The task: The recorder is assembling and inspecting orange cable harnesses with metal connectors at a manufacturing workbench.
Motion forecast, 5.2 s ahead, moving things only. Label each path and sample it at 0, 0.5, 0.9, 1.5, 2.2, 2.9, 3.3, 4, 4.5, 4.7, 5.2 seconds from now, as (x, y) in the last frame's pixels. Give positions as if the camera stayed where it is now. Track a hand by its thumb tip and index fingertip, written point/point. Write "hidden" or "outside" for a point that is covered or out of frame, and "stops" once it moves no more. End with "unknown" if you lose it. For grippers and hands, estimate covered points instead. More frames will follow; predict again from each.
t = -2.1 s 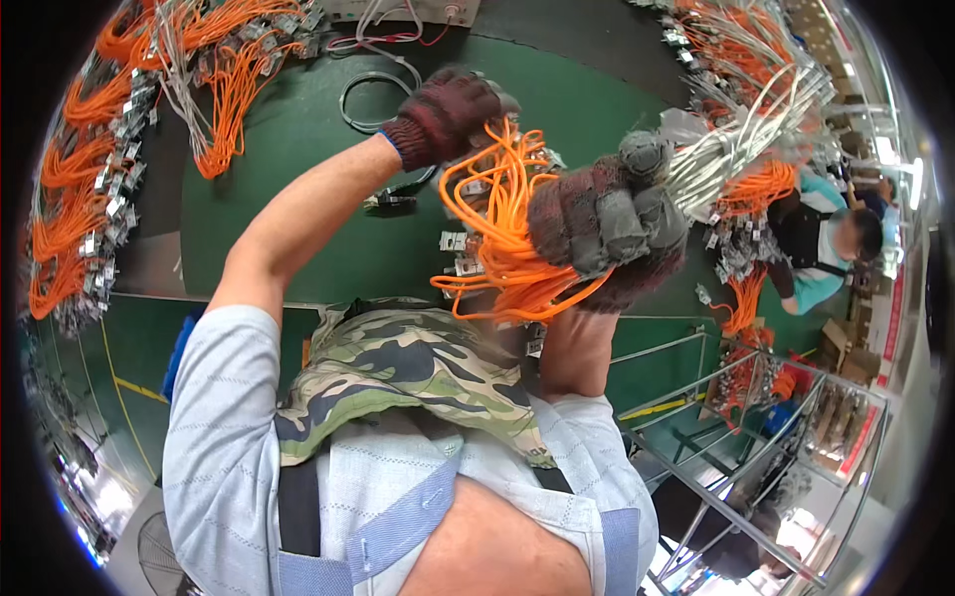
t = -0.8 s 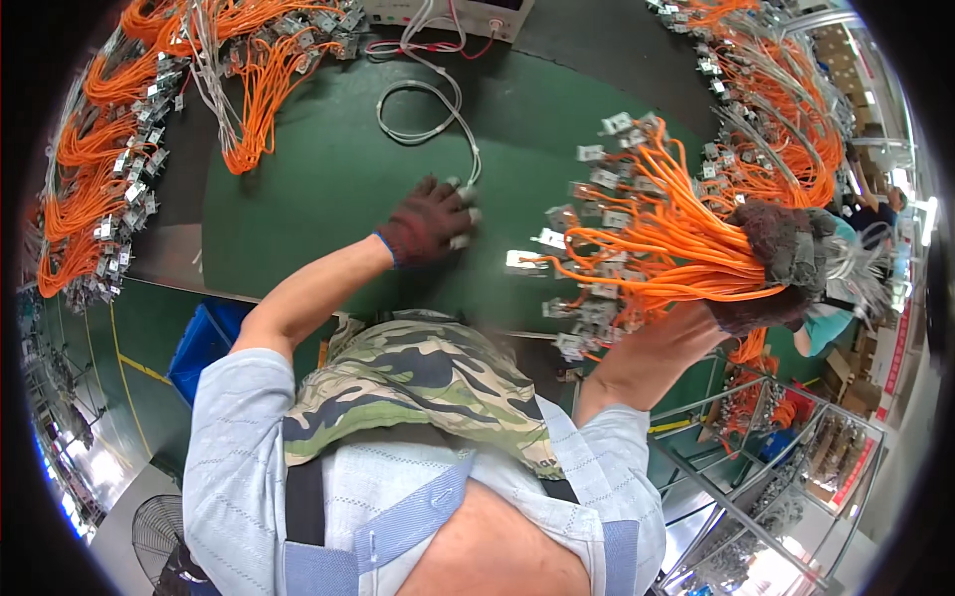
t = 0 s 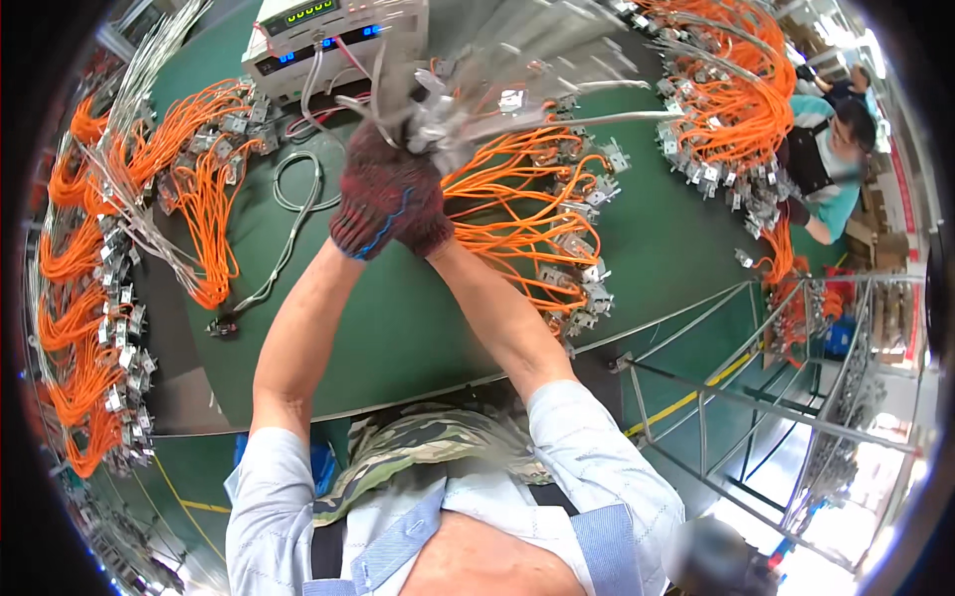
large orange cable harness bundle with metal connectors and grey ends: (470, 186) (471, 189) (453, 219) (472, 196) (442, 191) (447, 202) stops
left hand: (442, 164)/(430, 100) (434, 125)/(425, 117) (415, 148)/(413, 138) (443, 107)/(435, 94) (420, 84)/(402, 62) (386, 315)/(358, 258) (394, 295)/(379, 249) (413, 281)/(404, 255) (467, 271)/(485, 248) (449, 268)/(475, 252) (435, 292)/(455, 284)
right hand: (365, 183)/(364, 170) (381, 203)/(387, 167) (578, 299)/(612, 267) (477, 352)/(479, 327) (444, 361)/(459, 318) (386, 351)/(400, 314) (389, 347)/(409, 310) (491, 319)/(493, 294) (493, 312)/(490, 293) (470, 326)/(468, 305) (448, 346)/(449, 323)

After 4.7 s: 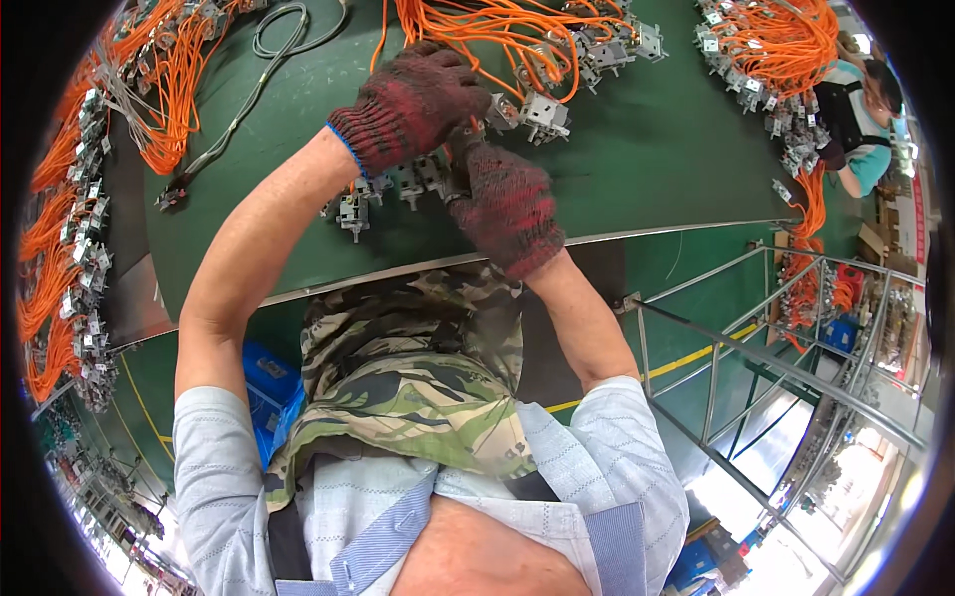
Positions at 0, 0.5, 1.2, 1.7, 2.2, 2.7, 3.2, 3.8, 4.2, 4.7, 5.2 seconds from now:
large orange cable harness bundle with metal connectors and grey ends: (470, 21) (470, 21) (470, 21) (470, 21) (470, 21) (470, 21) (470, 21) (470, 21) (470, 21) (470, 21) (450, 23)
left hand: (444, 113)/(480, 97) (423, 143)/(451, 136) (461, 123)/(476, 96) (502, 142)/(501, 101) (481, 143)/(483, 102) (479, 156)/(489, 99) (511, 95)/(521, 71) (489, 65)/(520, 45) (503, 77)/(518, 59) (522, 82)/(523, 62) (485, 136)/(478, 125)
right hand: (464, 183)/(464, 153) (430, 206)/(436, 175) (478, 195)/(475, 161) (560, 133)/(579, 121) (534, 156)/(536, 125) (498, 170)/(517, 143) (474, 185)/(468, 174) (519, 102)/(540, 58) (541, 152)/(554, 102) (522, 103)/(533, 68) (523, 193)/(519, 176)

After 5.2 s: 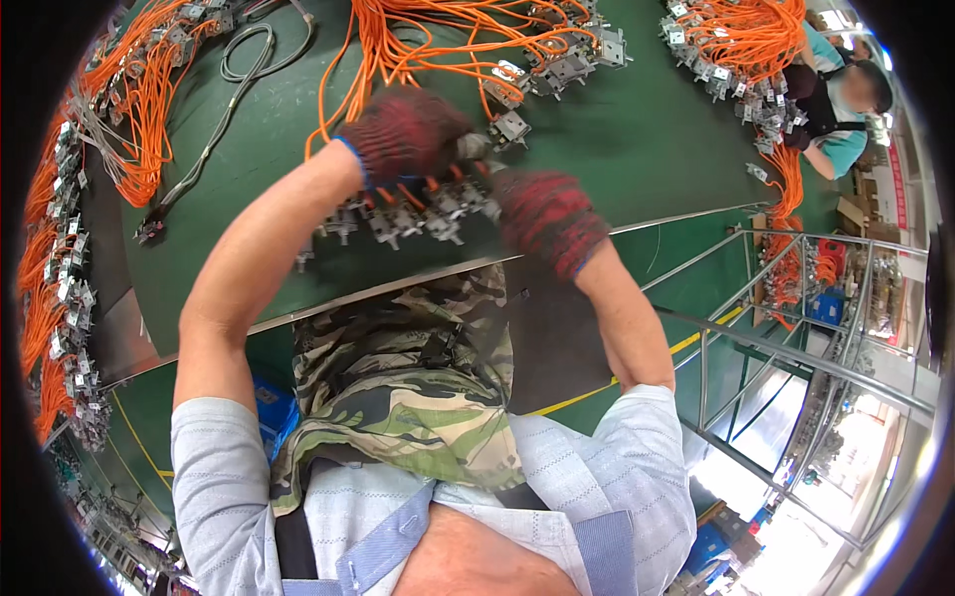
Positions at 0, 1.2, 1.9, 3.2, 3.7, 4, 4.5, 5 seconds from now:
large orange cable harness bundle with metal connectors and grey ends: (418, 37) (384, 13) (356, 56) (406, 16) (386, 13) outside outside (399, 4)
left hand: (460, 147)/(451, 137) (435, 83)/(449, 64) (417, 135)/(432, 124) (489, 93)/(504, 73) (478, 116)/(485, 91) (469, 121)/(482, 95) (446, 89)/(486, 94) (450, 95)/(479, 92)
right hand: (501, 202)/(496, 185) (456, 112)/(502, 72) (447, 198)/(460, 168) (460, 145)/(469, 145) (549, 146)/(550, 127) (548, 150)/(567, 114) (521, 175)/(540, 139) (505, 168)/(519, 119)

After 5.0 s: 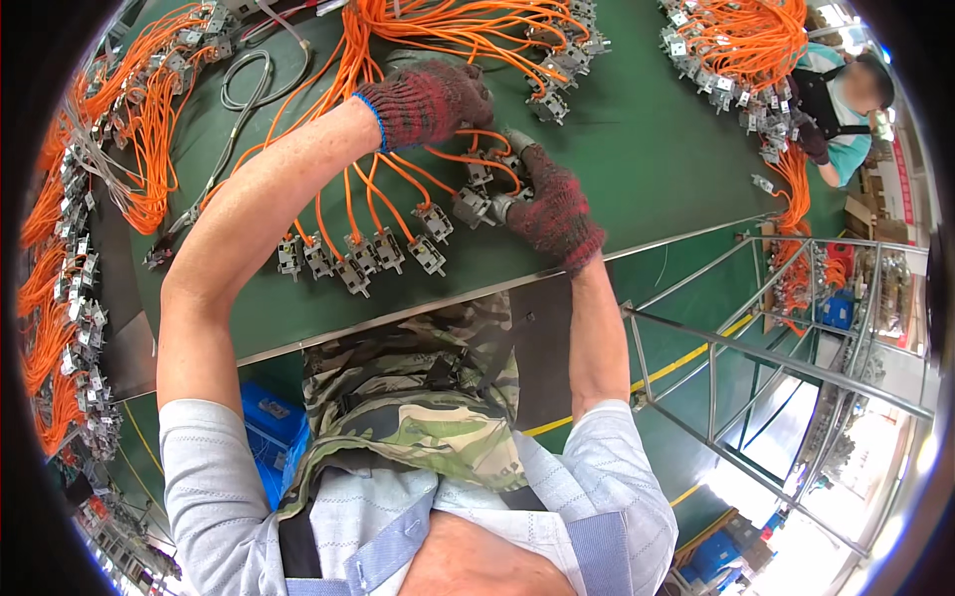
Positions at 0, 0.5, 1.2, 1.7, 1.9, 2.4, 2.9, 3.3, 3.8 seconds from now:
large orange cable harness bundle with metal connectors and grey ends: (388, 37) (383, 39) (398, 33) (389, 37) (393, 63) (387, 100) (378, 106) (387, 105) (385, 101)
left hand: (450, 120)/(479, 116) (512, 106)/(512, 97) (377, 51)/(329, 20) (373, 2)/(367, 1) (367, 27)/(375, 17) (387, 48)/(371, 8) (494, 185)/(501, 144) (479, 206)/(499, 165) (492, 189)/(511, 137)
right hand: (505, 195)/(519, 144) (509, 204)/(503, 166) (575, 67)/(627, 22) (544, 110)/(567, 50) (519, 207)/(547, 140) (562, 163)/(597, 105) (573, 197)/(592, 167) (548, 190)/(557, 156) (536, 198)/(547, 196)

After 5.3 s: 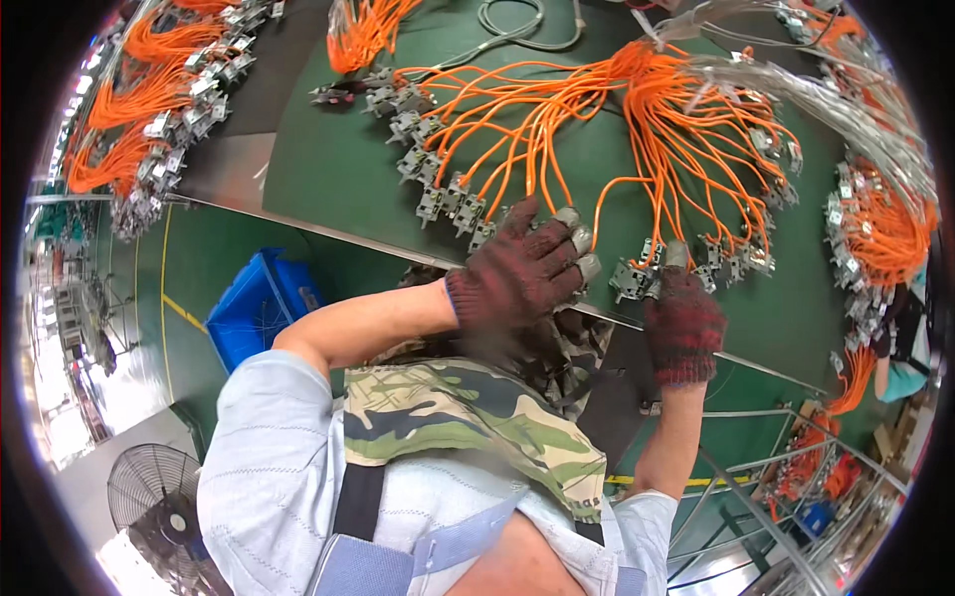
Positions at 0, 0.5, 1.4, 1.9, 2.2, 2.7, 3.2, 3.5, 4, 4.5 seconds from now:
large orange cable harness bundle with metal connectors and grey ends: (627, 104) (641, 106) (638, 105) (645, 125) (640, 113) (649, 111) (631, 112) (628, 114) (642, 111) (645, 133)
left hand: (566, 289)/(589, 267) (580, 281)/(605, 233) (733, 249)/(724, 234) (722, 134)/(751, 142) (725, 137)/(749, 142) (745, 135)/(765, 122) (721, 45)/(703, 25) (714, 52)/(695, 36) (746, 88)/(726, 81) (757, 152)/(739, 147)
right hand: (655, 302)/(672, 278) (643, 265)/(655, 246) (749, 215)/(755, 214) (728, 244)/(743, 239) (783, 191)/(804, 176) (791, 178)/(805, 158) (783, 186)/(789, 167) (772, 197)/(780, 178) (753, 228)/(759, 212) (792, 251)/(801, 232)

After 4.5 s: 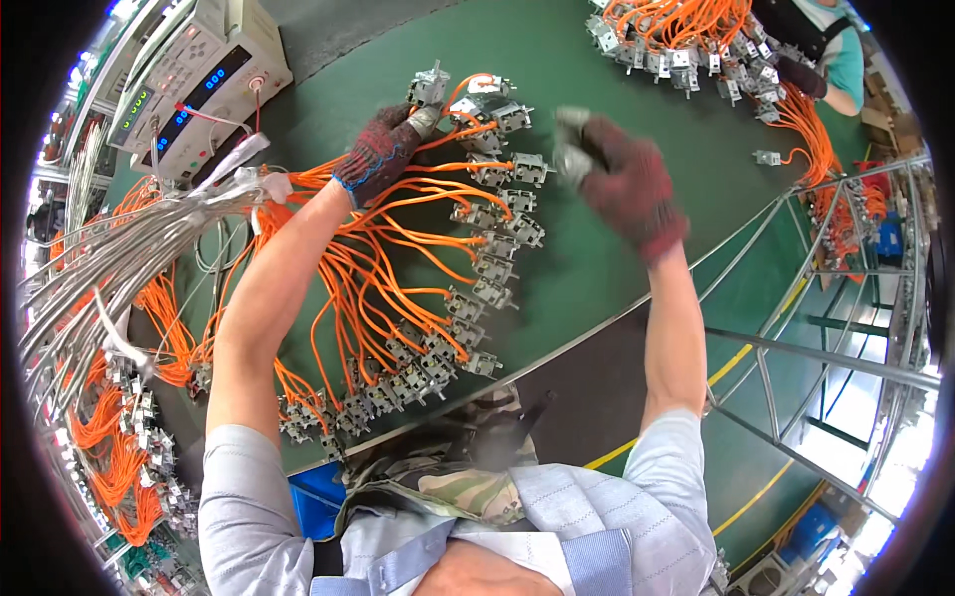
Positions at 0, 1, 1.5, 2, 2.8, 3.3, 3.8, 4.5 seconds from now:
large orange cable harness bundle with metal connectors and grey ends: (336, 238) (333, 234) (331, 235) (330, 235) (335, 238) (334, 232) (330, 219) (339, 231)
left hand: (435, 113)/(435, 116) (434, 122)/(433, 110) (434, 113)/(434, 104) (430, 113)/(432, 102) (436, 112)/(430, 99) (445, 115)/(441, 84) (451, 105)/(445, 96) (451, 142)/(458, 123)
right hand: (556, 166)/(555, 125) (478, 67)/(476, 62) (512, 114)/(483, 104) (500, 114)/(473, 102) (517, 113)/(504, 95) (517, 163)/(528, 156) (505, 81)/(499, 52) (516, 116)/(503, 96)

